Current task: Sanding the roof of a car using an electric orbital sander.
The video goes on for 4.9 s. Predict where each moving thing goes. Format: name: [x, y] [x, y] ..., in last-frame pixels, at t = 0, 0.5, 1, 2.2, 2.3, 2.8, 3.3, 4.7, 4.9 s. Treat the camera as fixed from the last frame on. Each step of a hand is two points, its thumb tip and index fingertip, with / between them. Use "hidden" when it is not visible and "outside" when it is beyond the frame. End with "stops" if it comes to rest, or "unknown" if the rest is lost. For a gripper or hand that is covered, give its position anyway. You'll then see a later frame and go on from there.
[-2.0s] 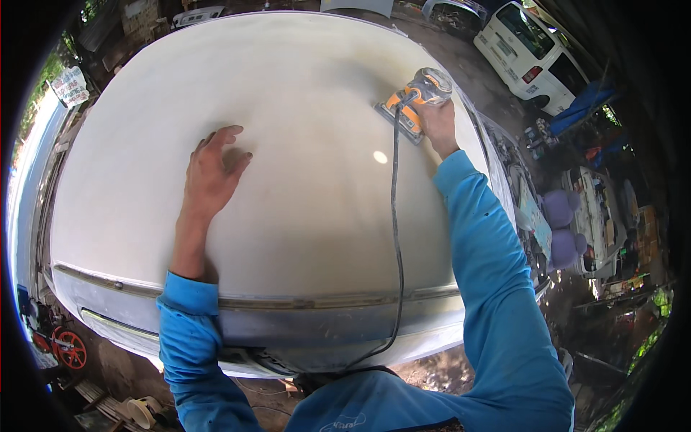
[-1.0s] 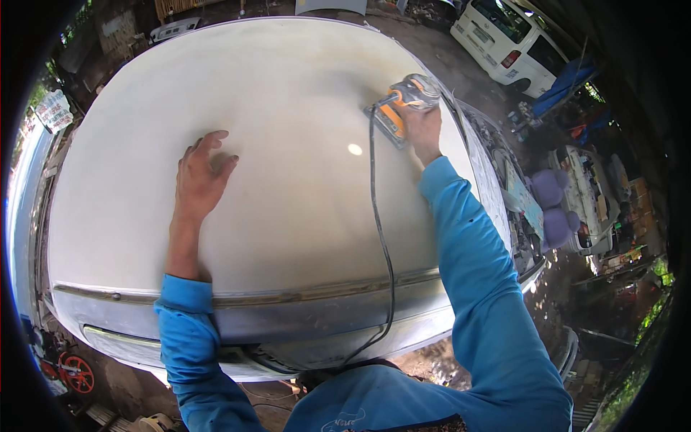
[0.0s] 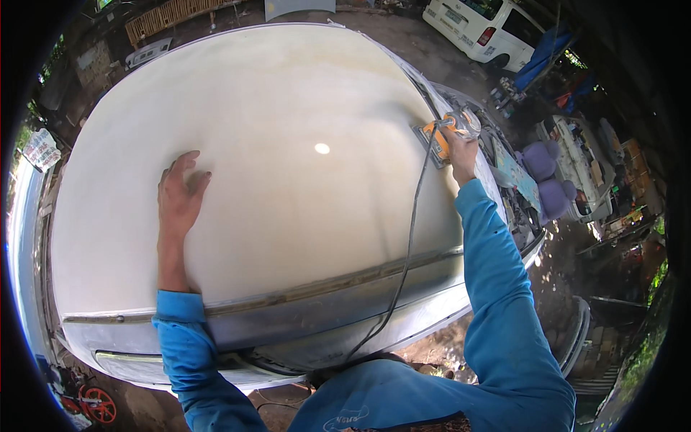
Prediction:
orange and grey corded orbital sander: [448, 135] [330, 106] [402, 114] [316, 116] [313, 116] [437, 147] [433, 151] [433, 162] [383, 148]
left hand: [203, 175]/[195, 153] [206, 175]/[196, 153] [215, 172]/[202, 153] [218, 169]/[204, 150] [214, 172]/[201, 153] [204, 176]/[195, 155] [204, 174]/[196, 154] [199, 176]/[192, 155] [214, 170]/[202, 149]
right hand: [442, 127]/[449, 123] [319, 104]/[342, 86] [403, 109]/[408, 100] [309, 113]/[317, 89] [310, 113]/[316, 92] [433, 140]/[441, 131] [429, 145]/[438, 137] [428, 160]/[447, 150] [377, 148]/[394, 129]

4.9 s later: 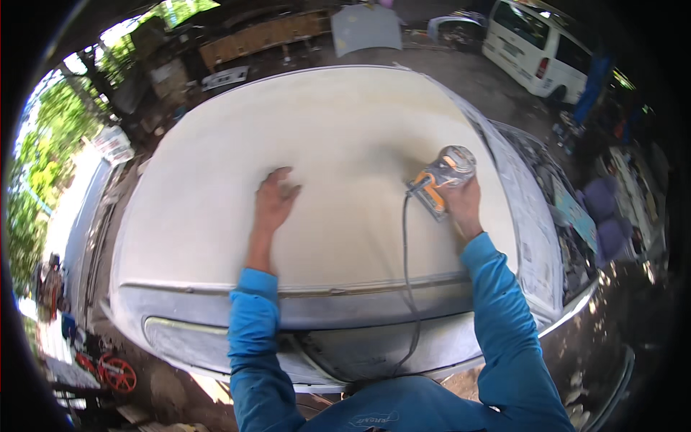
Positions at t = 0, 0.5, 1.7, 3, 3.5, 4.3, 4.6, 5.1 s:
orange and grey corded orbital sander: [441, 179] [415, 174] [435, 190] [484, 193] [394, 165] [478, 183] [456, 177] [421, 176]
left hand: [300, 186]/[291, 168] [452, 184]/[441, 143] [451, 190]/[442, 154] [492, 188]/[496, 157] [405, 154]/[398, 119] [487, 177]/[490, 146] [464, 170]/[465, 138] [429, 168]/[428, 134]
right hand: [435, 179]/[450, 163] [411, 176]/[417, 157] [434, 201]/[448, 189] [516, 288]/[520, 289] [530, 286]/[528, 287] stops

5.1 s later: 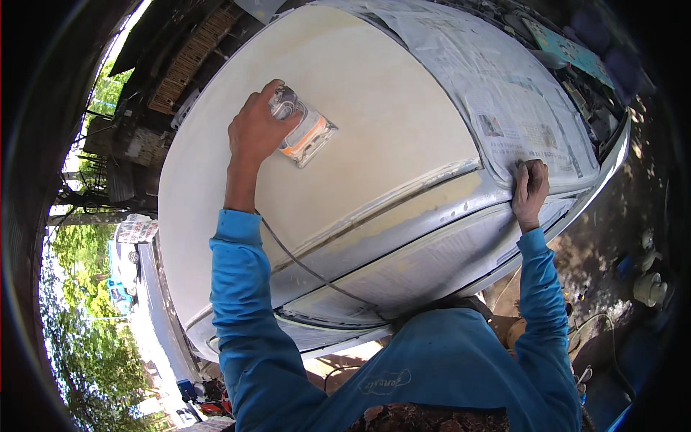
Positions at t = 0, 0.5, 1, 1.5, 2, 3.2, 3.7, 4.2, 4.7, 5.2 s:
orange and grey corded orbital sander: [299, 124] [371, 86] [372, 87] [315, 126] [333, 129] [330, 133] [322, 152] [424, 107] [376, 121] [316, 155]
left hand: [299, 113]/[280, 82] [376, 72]/[362, 38] [375, 75]/[363, 38] [313, 117]/[297, 82] [330, 122]/[316, 83] [326, 127]/[312, 89] [318, 145]/[306, 105] [427, 95]/[421, 52] [379, 115]/[368, 74] [324, 153]/[309, 113]
right hand: [524, 165]/[525, 170] [524, 166]/[525, 171] [525, 167]/[526, 172] [525, 164]/[525, 170] [524, 164]/[524, 170] [525, 165]/[524, 170] [524, 164]/[525, 171] [523, 164]/[527, 174] [527, 164]/[526, 170] [529, 157]/[528, 152]

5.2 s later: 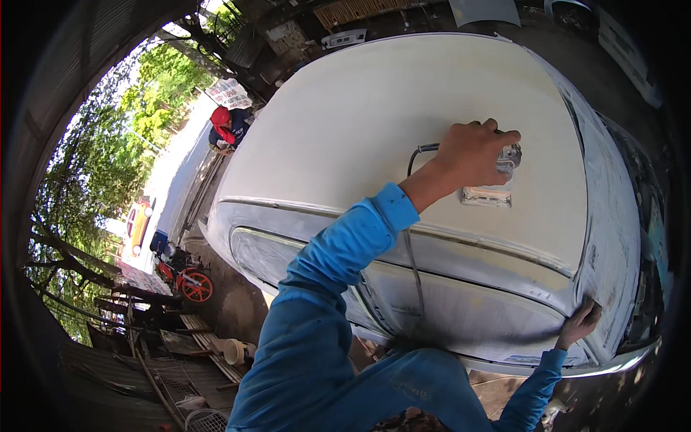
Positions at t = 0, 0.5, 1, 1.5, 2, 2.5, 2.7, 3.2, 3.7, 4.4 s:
orange and grey corded orbital sander: [494, 173] [573, 224] [570, 225] [466, 186] [550, 227] [561, 231] [516, 209] [404, 182] [496, 183] [467, 182]
left hand: [501, 177]/[514, 141] [578, 223]/[598, 197] [575, 225]/[595, 198] [464, 184]/[483, 147] [545, 226]/[570, 196] [559, 225]/[586, 200] [510, 203]/[538, 172] [403, 177]/[413, 140] [496, 179]/[509, 141] [470, 178]/[475, 137]
right hand: [592, 301]/[593, 297] [589, 303]/[584, 308] [589, 301]/[584, 309] [590, 301]/[584, 307] [588, 301]/[585, 305] [585, 296]/[584, 301] [585, 298]/[584, 301] [591, 300]/[586, 306] stops

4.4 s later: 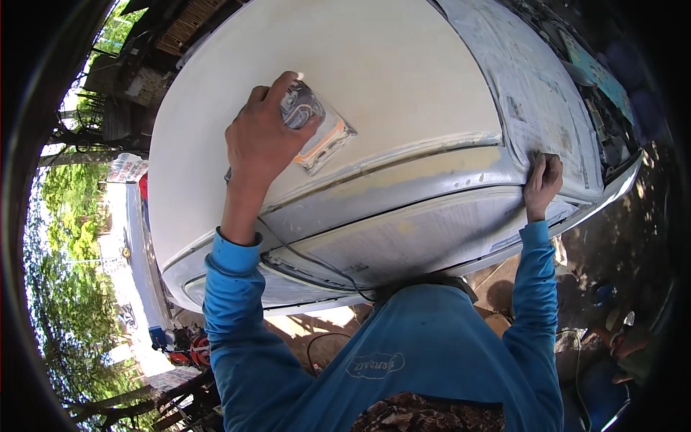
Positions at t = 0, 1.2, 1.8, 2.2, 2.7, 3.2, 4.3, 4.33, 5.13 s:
orange and grey corded orbital sander: [311, 122] [226, 158] [422, 78] [401, 86] [314, 97] [438, 103] [263, 83] [269, 79] [336, 48]
left hand: [312, 116]/[291, 75] [226, 147]/[205, 121] [432, 79]/[431, 44] [408, 82]/[412, 41] [297, 53]/[281, 44] [205, 196]/[200, 187] [210, 235]/[211, 236] stops
right hand: [541, 154]/[540, 162] [545, 154]/[541, 158] [547, 151]/[545, 149] [542, 145]/[543, 148] [379, 129]/[393, 60] [424, 109]/[468, 48] [250, 95]/[257, 47] [254, 88]/[264, 40] [320, 52]/[340, 10]

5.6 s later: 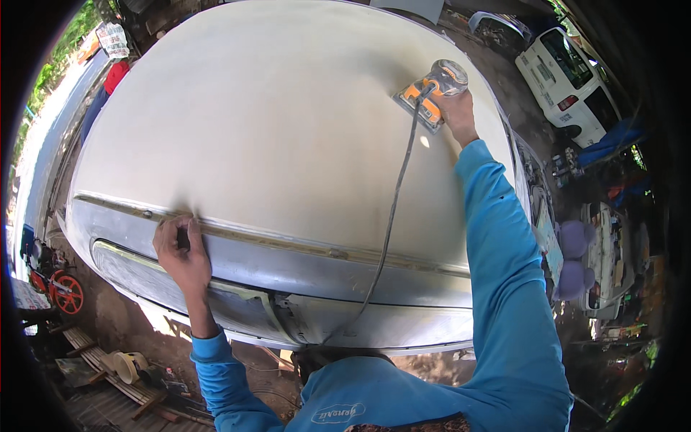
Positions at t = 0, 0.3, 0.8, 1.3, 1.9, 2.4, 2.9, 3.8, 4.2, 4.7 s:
orange and grey corded orbital sander: [432, 92] [436, 69] [425, 47] [407, 44] [432, 53] [492, 102] [480, 98] [507, 128] [475, 98] [423, 67]
left hand: [192, 220]/[190, 222] [187, 230]/[186, 228] [180, 242]/[181, 240] [182, 238]/[183, 238] [182, 237]/[181, 237] [180, 237]/[181, 237] [183, 231]/[182, 233] [173, 232]/[173, 236] [185, 227]/[183, 230] [198, 225]/[194, 225]
right hand: [423, 90]/[435, 79] [433, 66]/[438, 59] [425, 42]/[427, 41] [402, 41]/[409, 38] [429, 47]/[435, 45] [492, 98]/[496, 97] [479, 90]/[486, 89] [507, 117]/[513, 121] [479, 96]/[491, 99] [418, 57]/[430, 54]

